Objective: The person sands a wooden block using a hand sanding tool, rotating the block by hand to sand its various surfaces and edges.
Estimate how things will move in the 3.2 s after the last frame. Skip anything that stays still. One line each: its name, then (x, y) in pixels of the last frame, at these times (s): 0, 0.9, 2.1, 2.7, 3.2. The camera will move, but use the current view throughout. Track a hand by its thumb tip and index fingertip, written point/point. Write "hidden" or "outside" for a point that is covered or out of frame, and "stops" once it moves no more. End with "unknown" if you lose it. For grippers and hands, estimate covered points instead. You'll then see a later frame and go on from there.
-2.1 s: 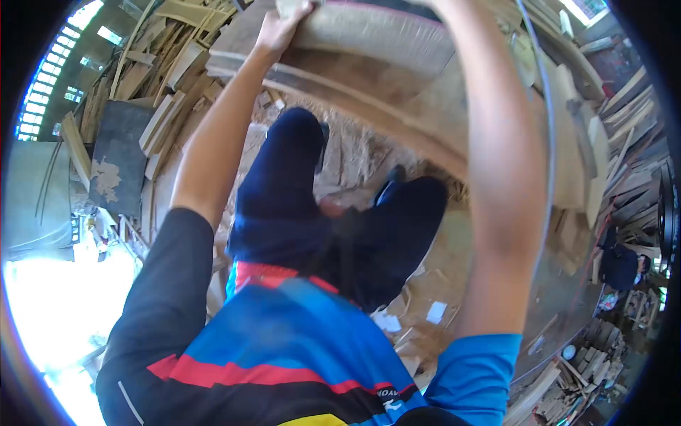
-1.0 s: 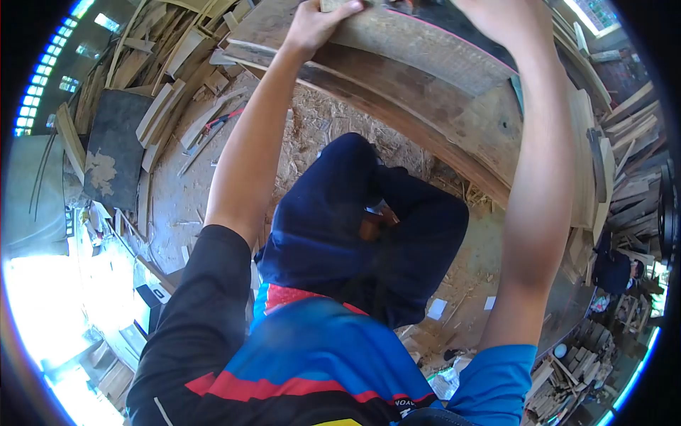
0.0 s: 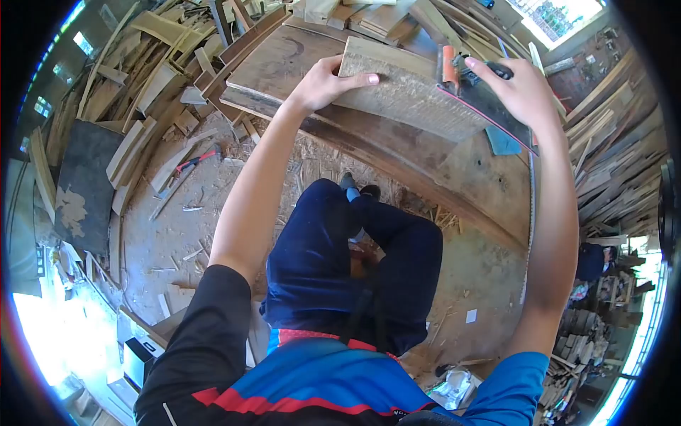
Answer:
wooden block: (413, 94) (412, 93) (415, 97) (428, 104) (425, 100)
hand sander with red-edged pad: (485, 96) (474, 83) (491, 97) (488, 90) (490, 98)
left hand: (377, 81)/(364, 71) (373, 84)/(365, 75) (372, 88)/(359, 76) (369, 89)/(358, 79) (364, 89)/(355, 78)
right hand: (467, 64)/(499, 91) (456, 62)/(487, 82) (464, 66)/(497, 88) stops

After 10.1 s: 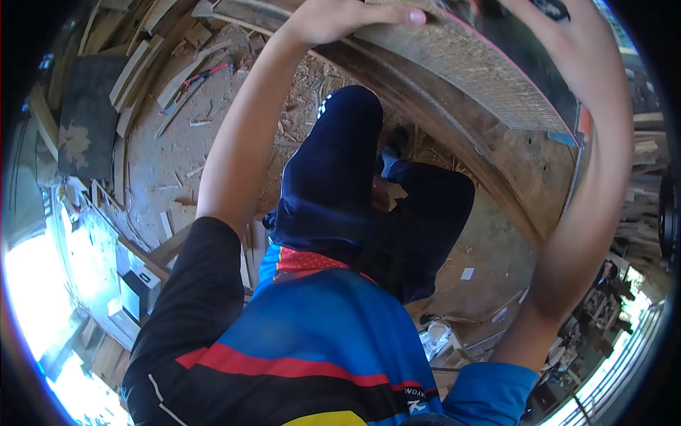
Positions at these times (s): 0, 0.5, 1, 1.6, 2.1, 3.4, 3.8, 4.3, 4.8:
wooden block: (468, 66) (472, 70) (461, 63) (460, 57) (454, 57) (455, 65) (490, 63) (498, 67) (496, 68)
hand sander with red-edged pad: (521, 48) (496, 30) (499, 21) (488, 6) (500, 31) (484, 27) (609, 143) (584, 141) (583, 142)
left hand: (419, 21)/(413, 6) (420, 28)/(403, 15) (404, 17)/outside (413, 19)/outside (409, 17)/(401, 2) (411, 22)/outside (427, 10)/outside (534, 121)/(536, 53) (530, 125)/(532, 63)
right hand: outside/(531, 27) outside outside/(522, 15) outside/(518, 1) outside/(526, 6) outside/(524, 23) (633, 137)/(616, 129) (614, 162)/(598, 142) (615, 171)/(609, 144)

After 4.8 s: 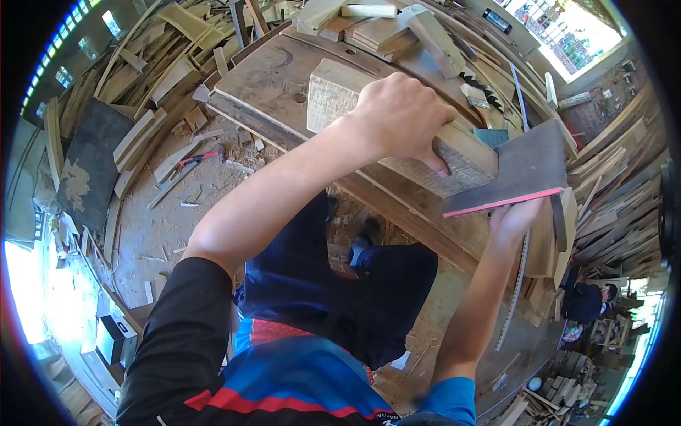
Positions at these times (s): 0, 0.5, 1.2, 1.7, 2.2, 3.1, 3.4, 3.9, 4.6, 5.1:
wooden block: (402, 133) (403, 129) (399, 136) (393, 132) (387, 126) (391, 134) (393, 134) (388, 131) (384, 125) (380, 121)
hand sander with red-edged pad: (513, 173) (544, 174) (531, 168) (511, 171) (531, 175) (502, 174) (501, 178) (470, 212) (476, 200) (440, 232)
left hand: (439, 171)/(435, 119) (439, 172)/(436, 117) (435, 172)/(433, 115) (432, 173)/(433, 118) (428, 174)/(430, 121) (425, 184)/(425, 124) (424, 185)/(426, 126) (423, 182)/(425, 124) (417, 176)/(418, 118) (416, 169)/(416, 114)
right hand: (551, 181)/(540, 162) (573, 188)/(559, 160) (556, 176)/(539, 163) (548, 181)/(539, 163) (562, 183)/(548, 161) (548, 167)/(517, 174) (540, 162)/(515, 176) (514, 182)/(490, 198) (516, 177)/(491, 201) (494, 189)/(471, 212)

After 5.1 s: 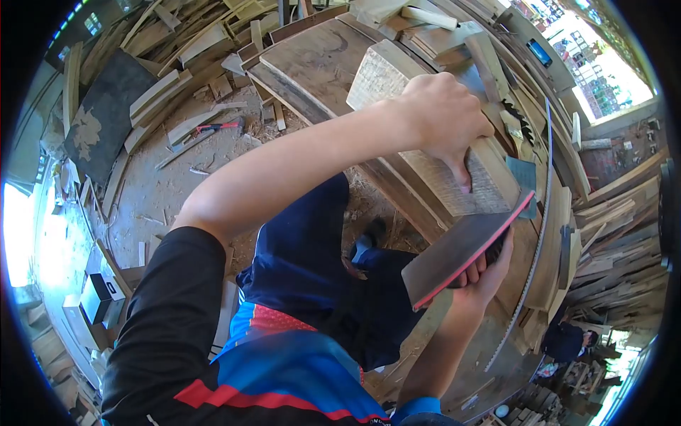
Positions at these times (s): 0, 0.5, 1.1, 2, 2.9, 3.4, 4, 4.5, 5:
wooden block: (436, 133) (430, 137) (436, 135) (432, 152) (432, 146) (434, 143) (418, 182) (421, 156) (414, 166)
hand sander with red-edged pad: (466, 251) (477, 243) (463, 245) (469, 240) (456, 264) (467, 264) (487, 290) (486, 290) (478, 178)
left hand: (461, 188)/(470, 135) (459, 181)/(469, 132) (459, 181)/(470, 131) (457, 183)/(456, 132) (459, 185)/(466, 135) (459, 182)/(474, 129) (425, 196)/(445, 179) (368, 169)/(425, 132) (450, 169)/(463, 107)
right hand: (522, 221)/(499, 238) (526, 218)/(501, 224) (524, 221)/(499, 230) (515, 208)/(497, 219) (502, 222)/(489, 210) (514, 230)/(502, 213) (527, 280)/(524, 260) (524, 278)/(523, 258) (510, 158)/(502, 146)

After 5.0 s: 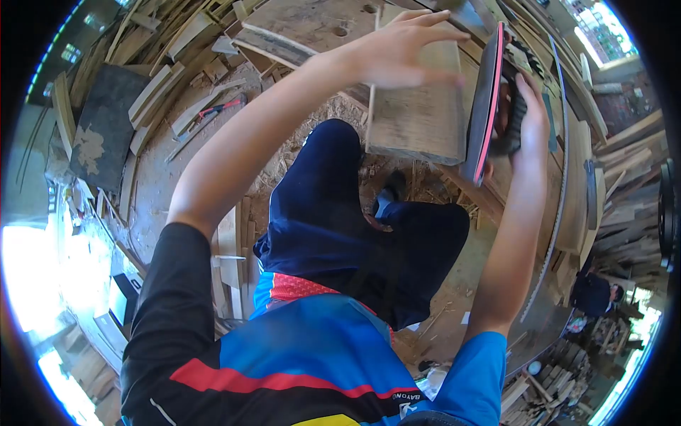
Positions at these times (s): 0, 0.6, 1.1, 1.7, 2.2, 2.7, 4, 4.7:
hand sander with red-edged pad: (490, 104) (478, 80) (472, 116) (479, 126) (479, 68) (482, 95) (488, 146) (491, 137)
left hand: (456, 90)/(458, 30) (443, 53)/(434, 21) (438, 44)/(427, 15) (442, 50)/(432, 17) (441, 47)/(426, 13) (451, 61)/(433, 19) (458, 69)/(443, 28) (455, 70)/(443, 27)
right hand: (520, 80)/(509, 70) (483, 60)/(481, 45) (486, 86)/(489, 61) (476, 74)/(475, 70) (480, 34)/(464, 43) (484, 52)/(466, 58) (498, 102)/(483, 92) (504, 110)/(489, 97)

